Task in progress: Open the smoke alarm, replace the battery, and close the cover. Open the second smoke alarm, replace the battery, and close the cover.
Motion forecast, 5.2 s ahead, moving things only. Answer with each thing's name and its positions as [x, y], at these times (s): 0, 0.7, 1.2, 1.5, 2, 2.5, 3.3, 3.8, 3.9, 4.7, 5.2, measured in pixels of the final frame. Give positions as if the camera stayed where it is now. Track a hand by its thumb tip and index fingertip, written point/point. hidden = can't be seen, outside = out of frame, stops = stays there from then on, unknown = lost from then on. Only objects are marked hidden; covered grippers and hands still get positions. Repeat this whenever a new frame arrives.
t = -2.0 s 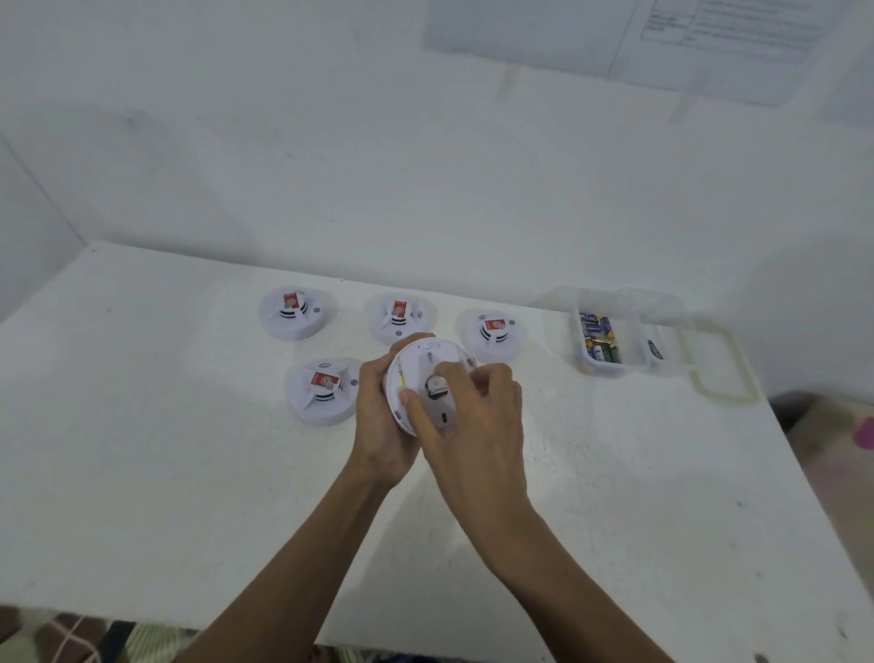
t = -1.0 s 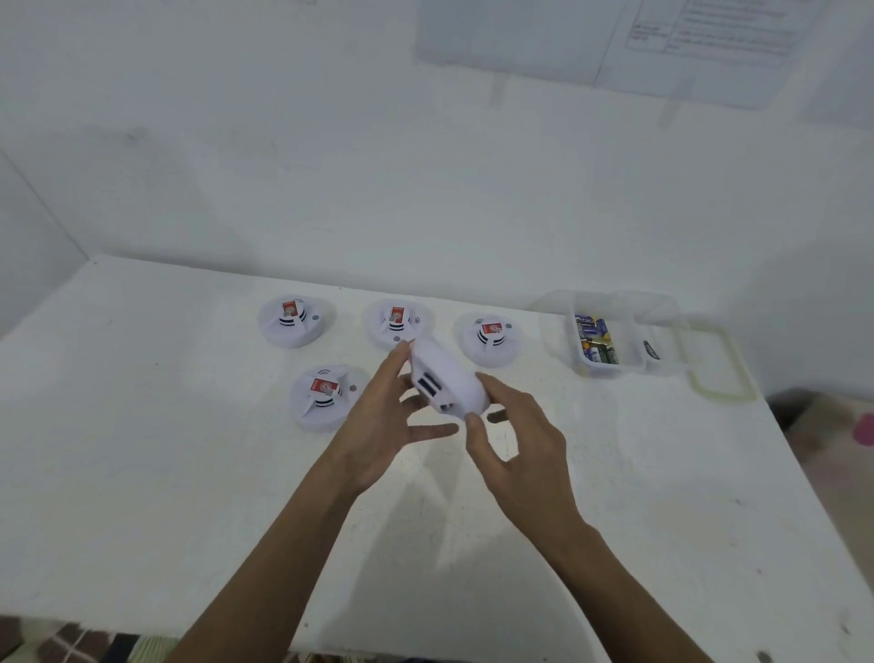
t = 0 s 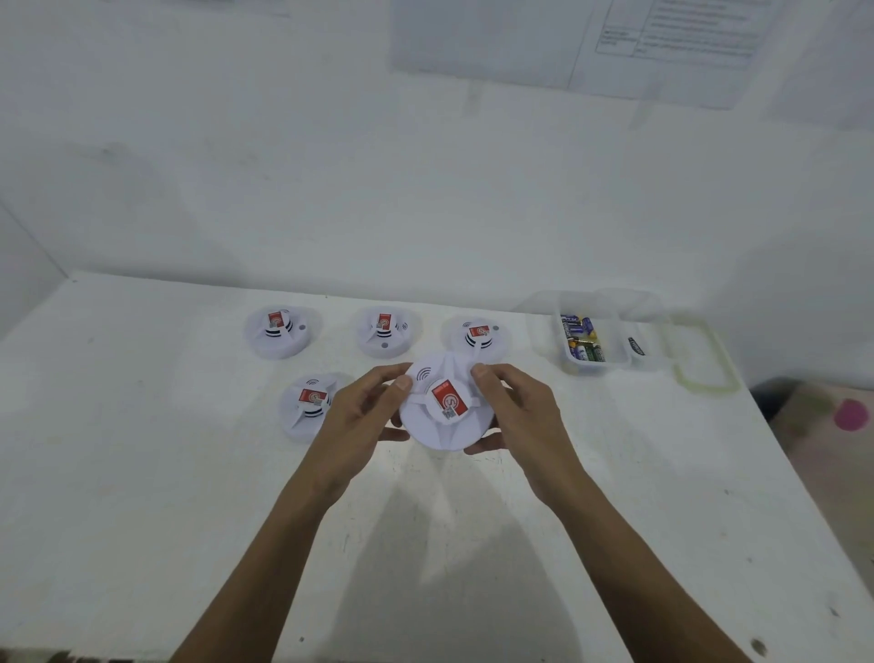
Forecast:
white round smoke alarm: [447, 401] [444, 406] [444, 406] [443, 405] [453, 387] [466, 406] [466, 414] stops
white round smoke alarm: [311, 406] [311, 406] [311, 406] [311, 406] [311, 406] [311, 406] [311, 406] [311, 406] [311, 406] [324, 396] [361, 400]
left hand: [406, 380]/[419, 364] [404, 383]/[417, 367] [404, 383]/[416, 368] [401, 380]/[413, 368] [425, 394]/[418, 364] [439, 405]/[443, 386] [429, 413]/[425, 394] [308, 389]/[312, 377] [298, 391]/[296, 377] [306, 386]/[304, 373] [340, 347]/[386, 356]
right hand: [478, 368]/[467, 370] [475, 377]/[464, 382] [473, 377]/[463, 384] [478, 378]/[464, 378] [484, 384]/[488, 369] [475, 429]/[482, 414] [480, 428]/[493, 413] [371, 399]/[376, 378] [352, 399]/[359, 384] [358, 393]/[354, 383] [357, 418]/[357, 387]

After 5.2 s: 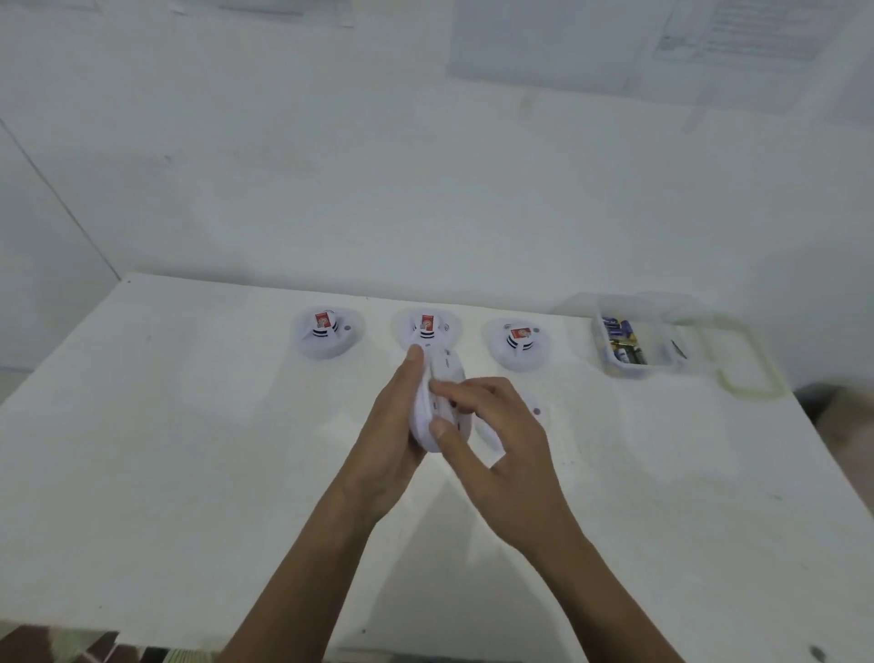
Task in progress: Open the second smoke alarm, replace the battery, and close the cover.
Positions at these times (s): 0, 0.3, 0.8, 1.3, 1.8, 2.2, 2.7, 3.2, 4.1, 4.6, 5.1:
white round smoke alarm: [437, 399] [466, 414] [479, 433] [479, 450] [478, 447] [489, 447] [469, 436] [449, 429] [456, 440] [463, 441] [469, 454]
white oblong alarm cover plate: [449, 396] [538, 433] [579, 484] [604, 547] [608, 546] [616, 536] [714, 613] [644, 538] [634, 617] stops
red AA battery: hidden hidden hidden hidden hidden hidden hidden [455, 440] [462, 451] [463, 453] [477, 465]
red AA battery: hidden hidden hidden hidden hidden hidden [457, 465] [459, 455] [465, 468] [463, 471] [464, 489]
left hand: [416, 348]/[449, 357] [432, 372]/[483, 367] [434, 392]/[500, 393] [436, 409]/[498, 404] [434, 405]/[494, 394] [443, 405]/[506, 404] [423, 395]/[480, 397] [408, 396]/[457, 381] [417, 403]/[477, 392] [420, 402]/[476, 392] [429, 410]/[488, 412]
right hand: [441, 417]/[438, 387] [466, 432]/[493, 390] [450, 460]/[502, 392] [457, 482]/[495, 398] [453, 468]/[498, 384] [459, 477]/[501, 396] [479, 479]/[508, 404] [565, 469]/[547, 467] [563, 494]/[561, 488] [485, 468]/[494, 457] [472, 472]/[458, 471]

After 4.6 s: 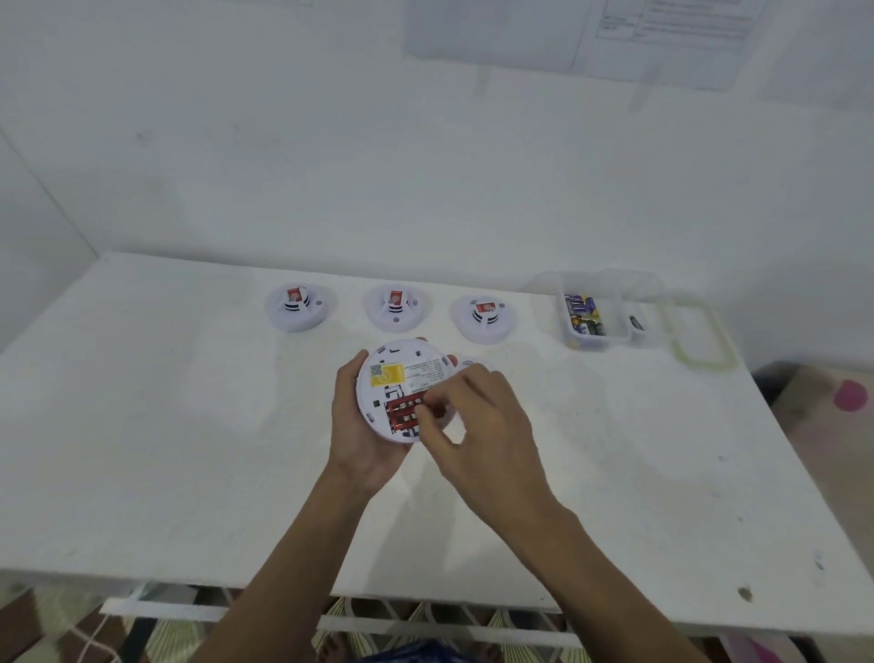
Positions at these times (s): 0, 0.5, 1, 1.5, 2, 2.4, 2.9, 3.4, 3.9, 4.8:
white round smoke alarm: [406, 390] [407, 398] [413, 408] [417, 409] [403, 392] [399, 376] [395, 368] [389, 368] [407, 367] [552, 339]
red AA battery: [407, 402] [417, 411] [428, 421] [429, 421] [419, 366] hidden hidden hidden hidden [670, 309]
red AA battery: [407, 418] [404, 431] [407, 438] [407, 436] [408, 418] [408, 402] [401, 395] [397, 397] [423, 382] [671, 312]
left hand: [367, 355]/[421, 347] [374, 362]/[425, 360] [383, 367]/[430, 365] [390, 367]/[434, 369] [372, 352]/[416, 351] [368, 347]/[416, 338] [354, 336]/[410, 323] [345, 340]/[397, 322] [365, 334]/[419, 323] [529, 304]/[557, 300]
right hand: [421, 411]/[430, 401] [408, 412]/[397, 414] [410, 422]/[401, 424] [414, 420]/[403, 422] [414, 376]/[403, 350] [438, 372]/[443, 389] [412, 375]/[427, 379] [407, 379]/[426, 387] [423, 366]/[443, 369] [671, 293]/[672, 288]

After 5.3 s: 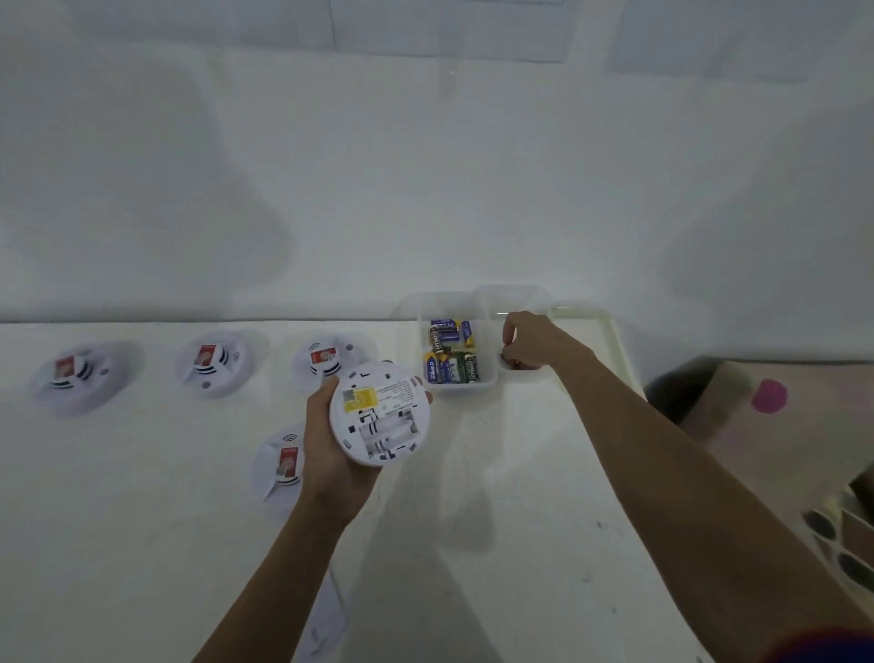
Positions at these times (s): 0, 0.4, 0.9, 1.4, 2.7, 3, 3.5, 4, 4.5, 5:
white round smoke alarm: [380, 413] [380, 406] [366, 408] [356, 410] [344, 414] [339, 417] [296, 422] [168, 452] [68, 481] [57, 481]
black Eveready AA battery: hidden hidden hidden hidden hidden hidden [395, 333] [172, 449] [36, 513] [21, 516]
black Eveready AA battery: hidden hidden hidden [469, 327] hidden hidden [443, 337] [253, 437] hidden hidden
left hand: [338, 381]/[391, 367] [348, 374]/[396, 361] [340, 380]/[383, 364] [320, 378]/[360, 363] [312, 389]/[361, 364] [306, 391]/[359, 369] [255, 397]/[319, 368] [125, 412]/[162, 397] [7, 441]/[94, 413] [11, 439]/[72, 424]
right hand: [510, 351]/[509, 343] [510, 327]/[507, 325] [463, 359]/[474, 350] [461, 337]/[461, 328] [463, 365]/[476, 343] [465, 349]/[475, 338] [408, 331]/[402, 332] [189, 436]/[178, 435] [0, 534]/[36, 495] outside/[26, 501]

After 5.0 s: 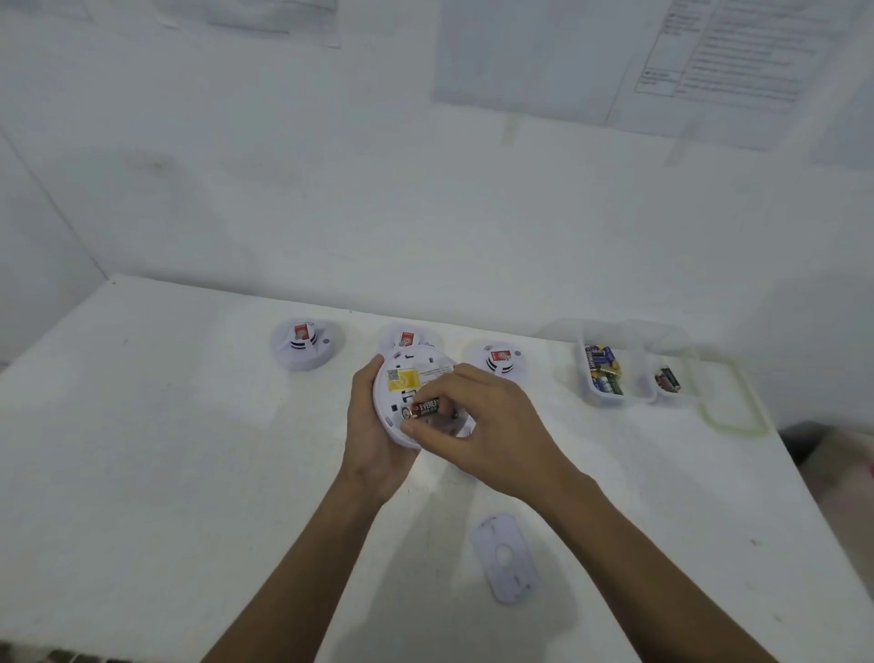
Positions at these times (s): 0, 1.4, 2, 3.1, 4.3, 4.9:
white round smoke alarm: [417, 395] [407, 401] [403, 395] [406, 385] [425, 445] [424, 450]
white oblong alarm cover plate: [504, 558] [504, 558] [504, 558] [504, 558] [498, 537] [505, 474]
black Eveready AA battery: [427, 407] [414, 411] [411, 403] [413, 395] [430, 458] [430, 462]
black Eveready AA battery: hidden [476, 402] [436, 409] [415, 409] [433, 473] [433, 477]
left hand: [386, 361]/[439, 355] [364, 372]/[413, 359] [360, 368]/[413, 352] [366, 357]/[414, 344] [392, 408]/[431, 404] [394, 411]/[428, 403]
right hand: [407, 419]/[415, 401] [460, 393]/[443, 374] [438, 398]/[454, 391] [417, 412]/[430, 407] [479, 554]/[516, 542] [492, 476]/[517, 499]

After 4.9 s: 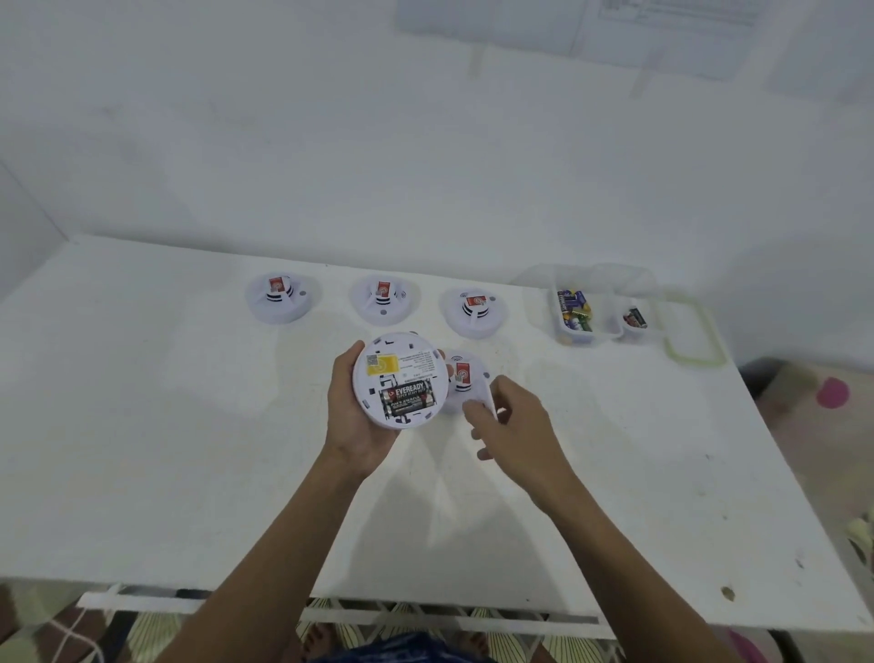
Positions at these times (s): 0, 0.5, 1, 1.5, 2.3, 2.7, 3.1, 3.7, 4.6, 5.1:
white round smoke alarm: [400, 380] [400, 368] [394, 363] [394, 358] [392, 350] [387, 344] [382, 344] [390, 345] [427, 350] [431, 349]
white oblong alarm cover plate: [478, 399] [418, 356] [390, 345] [391, 341] [386, 328] [376, 319] [375, 323] [382, 327] hidden hidden
black Eveready AA battery: [407, 391] [425, 368] hidden hidden hidden hidden hidden hidden hidden hidden
left hand: [368, 341]/[403, 339] [371, 340]/[408, 336] [357, 331]/[404, 324] [355, 330]/[402, 322] [365, 336]/[390, 316] [349, 308]/[400, 298] [351, 310]/[403, 302] [357, 325]/[390, 312] [401, 312]/[420, 302] [391, 322]/[404, 304]
right hand: [465, 398]/[488, 417] [389, 385]/[426, 345] [375, 376]/[399, 340] [375, 375]/[399, 344] [369, 364]/[390, 333] [380, 360]/[387, 324] [411, 366]/[392, 321] [365, 355]/[392, 321] [435, 329]/[420, 324] [493, 313]/[442, 320]

